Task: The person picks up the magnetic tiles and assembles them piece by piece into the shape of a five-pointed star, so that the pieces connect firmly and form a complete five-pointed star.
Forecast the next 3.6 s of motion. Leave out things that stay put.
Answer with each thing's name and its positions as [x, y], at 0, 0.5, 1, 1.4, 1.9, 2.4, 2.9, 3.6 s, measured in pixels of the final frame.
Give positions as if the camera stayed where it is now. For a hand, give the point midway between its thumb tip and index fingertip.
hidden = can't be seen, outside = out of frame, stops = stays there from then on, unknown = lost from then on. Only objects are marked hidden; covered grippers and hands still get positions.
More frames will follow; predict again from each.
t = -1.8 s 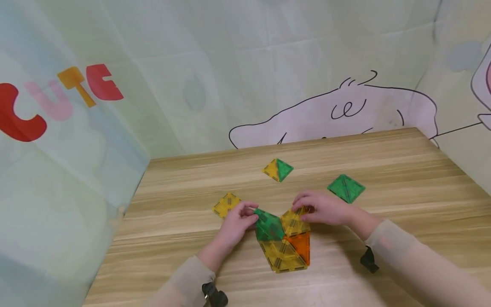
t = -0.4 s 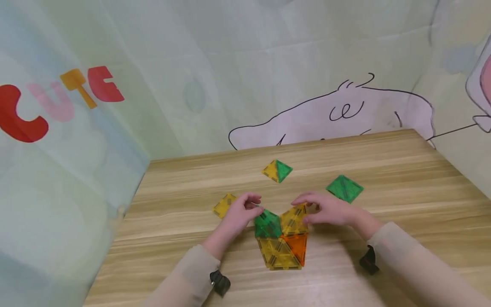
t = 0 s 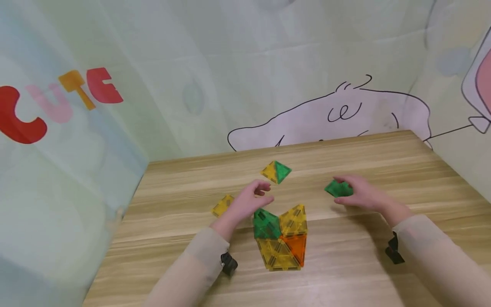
green magnetic tile pyramid: [339, 188] [340, 190] [334, 198] [327, 204] [323, 202] [323, 201] [323, 200] [327, 204]
left hand: [263, 191] [288, 188] [291, 188] [305, 191] [305, 198] [306, 199] [305, 196] [314, 187]
right hand: [322, 188] [331, 190] [328, 199] [324, 203] [319, 201] [319, 203] [317, 201] [319, 188]

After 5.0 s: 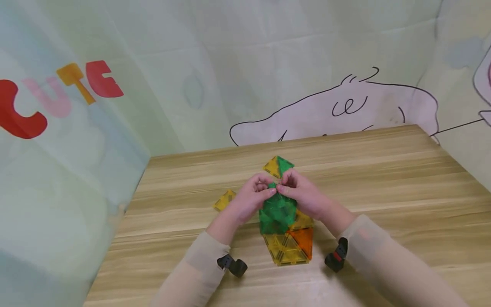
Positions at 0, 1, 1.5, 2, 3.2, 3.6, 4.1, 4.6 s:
multicolored magnetic tile star assembly: [288, 240] [288, 240] [288, 240] [288, 240] [288, 231] [284, 231] stops
green magnetic tile pyramid: [278, 209] [264, 222] [261, 239] [261, 242] [265, 233] [260, 232] [258, 228] [257, 229]
left hand: [265, 187] [241, 207] [241, 220] [239, 225] [242, 228] [238, 224] [236, 218] [228, 191]
right hand: [268, 184] [249, 213] [248, 224] [243, 229] [268, 207] [268, 207] [269, 207] [273, 189]

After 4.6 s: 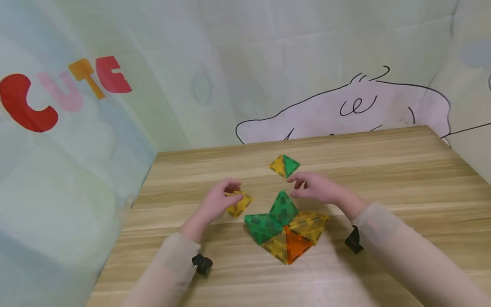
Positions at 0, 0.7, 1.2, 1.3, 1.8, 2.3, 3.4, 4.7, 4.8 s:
yellow and green magnetic tile pyramid: [285, 165] [285, 165] [284, 166] [284, 166] [291, 181] [290, 180] [278, 165] [272, 188] [273, 190]
left hand: [233, 189] [260, 175] [265, 177] [265, 178] [269, 176] [273, 178] [265, 155] [253, 185] [254, 184]
right hand: [279, 187] [287, 175] [284, 174] [284, 176] [293, 178] [288, 179] [277, 156] [280, 184] [280, 186]

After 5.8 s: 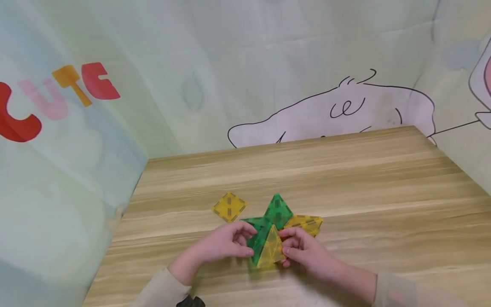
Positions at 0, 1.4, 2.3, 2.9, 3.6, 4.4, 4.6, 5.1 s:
yellow magnetic tile pyramid: [229, 206] [229, 206] [229, 206] [229, 206] [229, 206] [227, 201] [227, 199] [227, 180]
left hand: [246, 241] [253, 254] [250, 250] [232, 222] [213, 208] [221, 204] [221, 200] [222, 178]
right hand: [271, 241] [272, 252] [270, 245] [256, 204] [239, 199] [237, 204] [238, 201] [230, 182]

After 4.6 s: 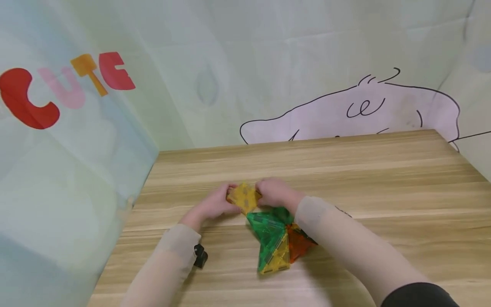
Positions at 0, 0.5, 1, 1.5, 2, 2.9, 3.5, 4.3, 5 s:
multicolored magnetic tile star assembly: [288, 229] [288, 229] [288, 229] [288, 229] [288, 229] [288, 229] [293, 227] [295, 217] [292, 222]
green magnetic tile pyramid: [263, 223] [263, 223] [263, 223] [263, 223] [263, 223] [263, 223] [277, 224] [277, 207] [274, 207]
yellow and green magnetic tile pyramid: [273, 252] [273, 252] [273, 252] [273, 252] [273, 252] [273, 252] [281, 252] [277, 236] [271, 235]
yellow magnetic tile pyramid: [244, 197] [246, 179] [269, 175] [290, 194] [303, 218] [310, 245] [310, 243] [316, 215] [314, 221]
left hand: [231, 197] [233, 175] [251, 170] [271, 188] [281, 204] [284, 232] [272, 222] [262, 215] [254, 197]
right hand: [248, 199] [241, 178] [263, 168] [280, 189] [291, 210] [297, 239] [304, 235] [312, 204] [313, 218]

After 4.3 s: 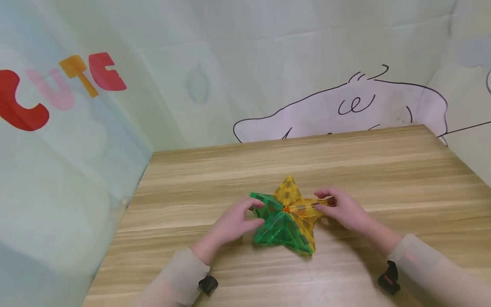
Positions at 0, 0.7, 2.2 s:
green magnetic tile pyramid: [267, 204] [265, 205] [306, 216]
yellow and green magnetic tile pyramid: [269, 233] [263, 232] [292, 191]
yellow magnetic tile pyramid: [307, 211] [304, 217] [265, 200]
left hand: [255, 212] [247, 195] [248, 223]
right hand: [304, 200] [305, 214] [310, 206]

